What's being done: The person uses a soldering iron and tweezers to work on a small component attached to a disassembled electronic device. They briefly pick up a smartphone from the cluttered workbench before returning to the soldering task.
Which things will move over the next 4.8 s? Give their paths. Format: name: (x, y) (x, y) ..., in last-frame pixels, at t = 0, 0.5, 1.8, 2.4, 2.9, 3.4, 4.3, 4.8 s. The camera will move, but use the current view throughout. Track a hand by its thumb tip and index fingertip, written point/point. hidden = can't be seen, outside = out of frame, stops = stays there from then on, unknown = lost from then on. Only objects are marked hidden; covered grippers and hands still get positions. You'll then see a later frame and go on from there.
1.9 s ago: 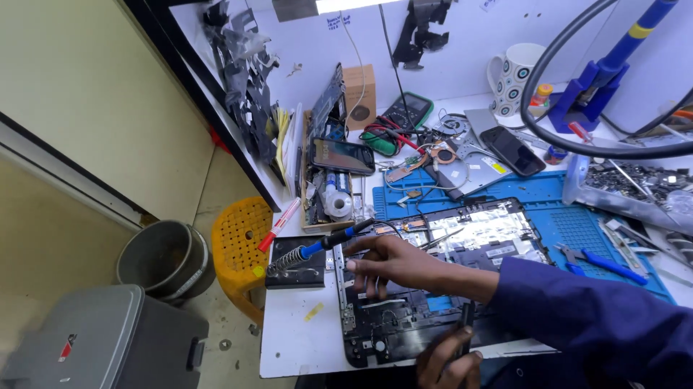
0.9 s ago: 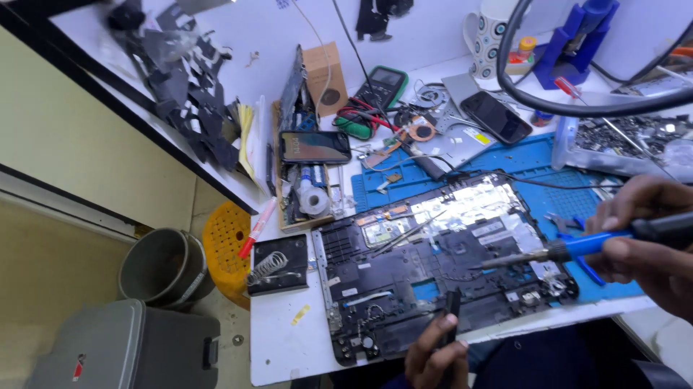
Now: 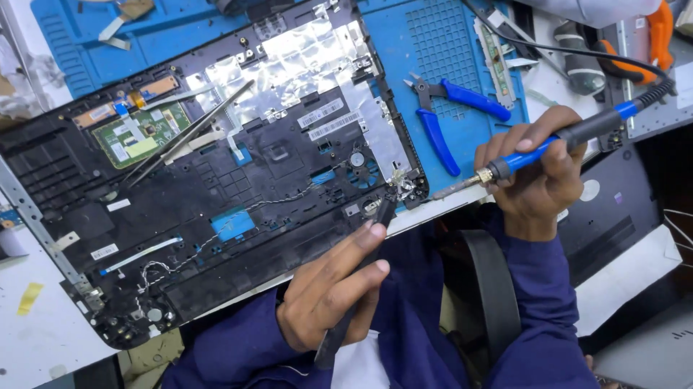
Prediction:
blue and black soldering iron: (554, 144) (562, 149) (579, 151) (585, 147) (580, 154) (605, 164) (579, 157) (569, 164)
black plastic strip: (357, 279) (365, 235) hidden hidden (398, 242) outside (373, 248) (368, 246)
left hand: (379, 277)/(384, 265) (393, 234)/(359, 212) outside outside (375, 271)/(392, 220) outside/(444, 374) (397, 246)/(380, 264) (392, 241)/(387, 224)
right hand: (555, 145)/(526, 150) (569, 144)/(542, 147) (594, 139)/(555, 145) (592, 139)/(557, 143) (589, 141)/(555, 144) (612, 159)/(560, 162) (583, 161)/(544, 153) (572, 174)/(545, 161)

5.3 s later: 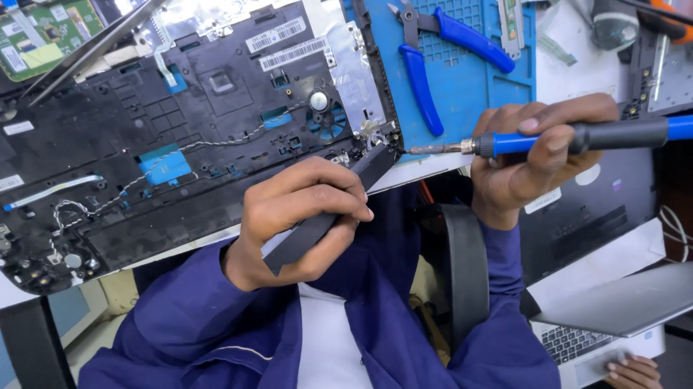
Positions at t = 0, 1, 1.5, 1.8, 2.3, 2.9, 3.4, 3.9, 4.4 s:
blue and black soldering iron: (563, 139) (555, 144) (548, 146) (546, 151) (543, 154) (541, 155) (544, 155) (537, 152) (533, 151)
left hand: (353, 209)/(367, 220) (366, 214)/(378, 216) (368, 212)/(375, 217) (362, 212)/(375, 217) (360, 212)/(373, 216) (358, 211)/(372, 218) (362, 212)/(374, 219) (369, 218)/(392, 228) (368, 216)/(389, 225)
right hand: (554, 138)/(537, 128) (546, 140)/(533, 136) (536, 137)/(529, 135) (530, 139)/(529, 138) (526, 142)/(525, 141) (525, 145)/(525, 143) (529, 145)/(525, 142) (514, 134)/(514, 146) (512, 130)/(510, 148)

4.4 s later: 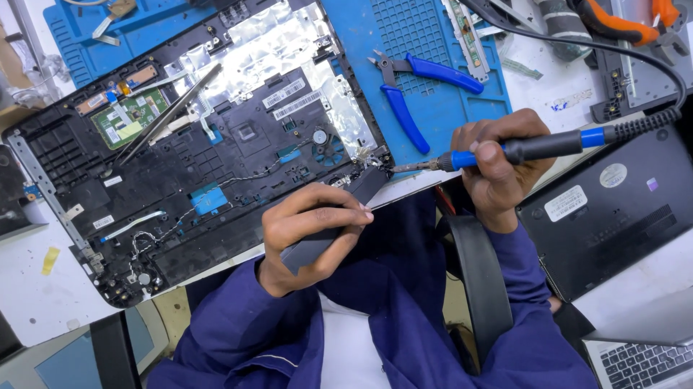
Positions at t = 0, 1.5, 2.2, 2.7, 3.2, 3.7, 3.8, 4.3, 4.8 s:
blue and black soldering iron: (501, 151) (497, 152) (511, 149) (509, 151) (507, 151) (528, 128) (527, 130) (509, 153) (519, 143)
black plastic strip: (332, 219) (331, 220) (328, 220) (325, 219) (324, 220) (322, 218) (321, 219) (323, 220) (317, 223)
left hand: (359, 218)/(374, 222) (357, 217)/(372, 221) (352, 220)/(361, 223) (351, 217)/(358, 221) (351, 215)/(358, 219) (347, 215)/(355, 217) (348, 214)/(355, 216) (350, 215)/(356, 222) (346, 220)/(347, 227)
right hand: (478, 136)/(483, 151) (474, 138)/(482, 150) (500, 145)/(498, 143) (494, 142)/(497, 141) (493, 145)/(495, 145) (529, 149)/(510, 123) (514, 131)/(514, 126) (484, 150)/(495, 139) (497, 139)/(499, 134)

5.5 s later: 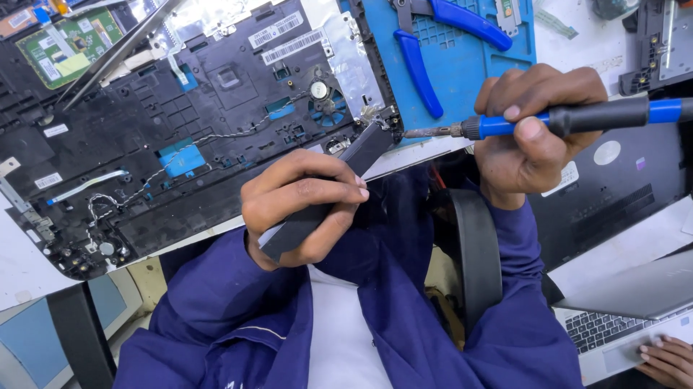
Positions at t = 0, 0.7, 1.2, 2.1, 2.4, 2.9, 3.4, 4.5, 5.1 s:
blue and black soldering iron: (547, 122) (539, 144) (486, 167) (497, 179) (510, 168) (564, 107) (545, 112) (538, 118) (569, 151)
right hand: (526, 115)/(527, 110) (519, 135)/(523, 127) (453, 161)/(458, 151) (466, 174)/(476, 162) (483, 158)/(491, 150) (545, 103)/(543, 98) (526, 109)/(529, 101) (518, 111)/(519, 106) (553, 143)/(554, 131)

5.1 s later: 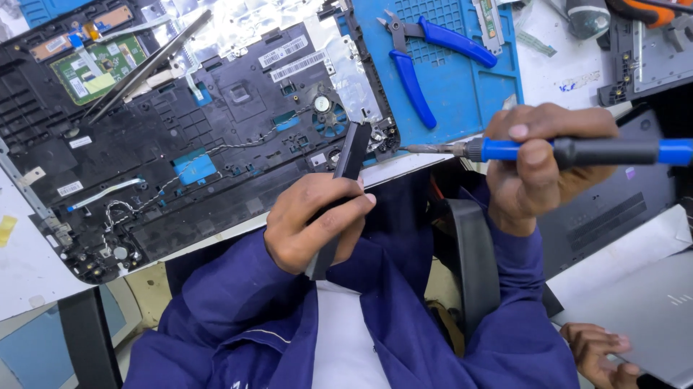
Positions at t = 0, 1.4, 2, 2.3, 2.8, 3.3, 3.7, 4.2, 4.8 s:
blue and black soldering iron: (550, 151) (489, 206) (465, 219) (457, 221) (459, 219) (456, 221) (484, 225) (511, 194) (504, 194)
black plastic strip: (339, 198) (322, 216) stops
left hand: (365, 202)/(372, 199) (342, 223)/(347, 230) (345, 226)/(352, 233) (344, 225)/(351, 232) (346, 226)/(351, 233) (346, 225)/(351, 233) (341, 226)/(351, 232) (342, 222)/(351, 232) (343, 219)/(351, 230)
right hand: (535, 143)/(536, 134) (458, 189)/(468, 182) (436, 199)/(442, 191) (429, 199)/(436, 194) (430, 197)/(438, 192) (431, 199)/(437, 194) (453, 200)/(466, 201) (477, 169)/(489, 173) (469, 172)/(480, 173)

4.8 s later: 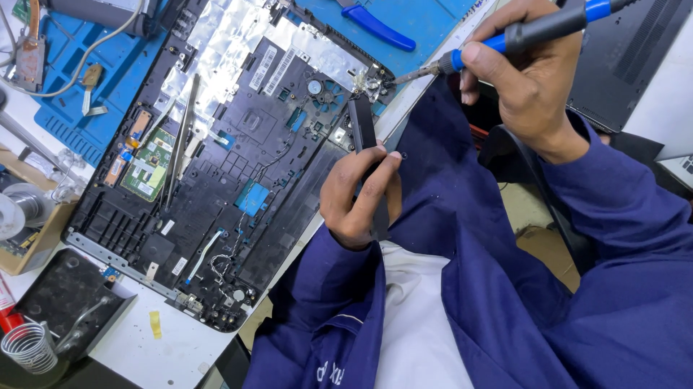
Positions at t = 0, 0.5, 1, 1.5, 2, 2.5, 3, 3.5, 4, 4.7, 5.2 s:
blue and black soldering iron: (507, 41) (504, 45) (502, 46) (503, 46) (503, 58) (499, 61) (495, 62) (494, 63) (496, 63) stops
right hand: (464, 45)/(475, 40) (461, 45)/(473, 42) (460, 46)/(471, 42) (460, 46)/(473, 39) (463, 57)/(476, 53) (458, 59)/(471, 55) (456, 63)/(467, 56) (455, 64)/(467, 58) (460, 64)/(467, 58) stops

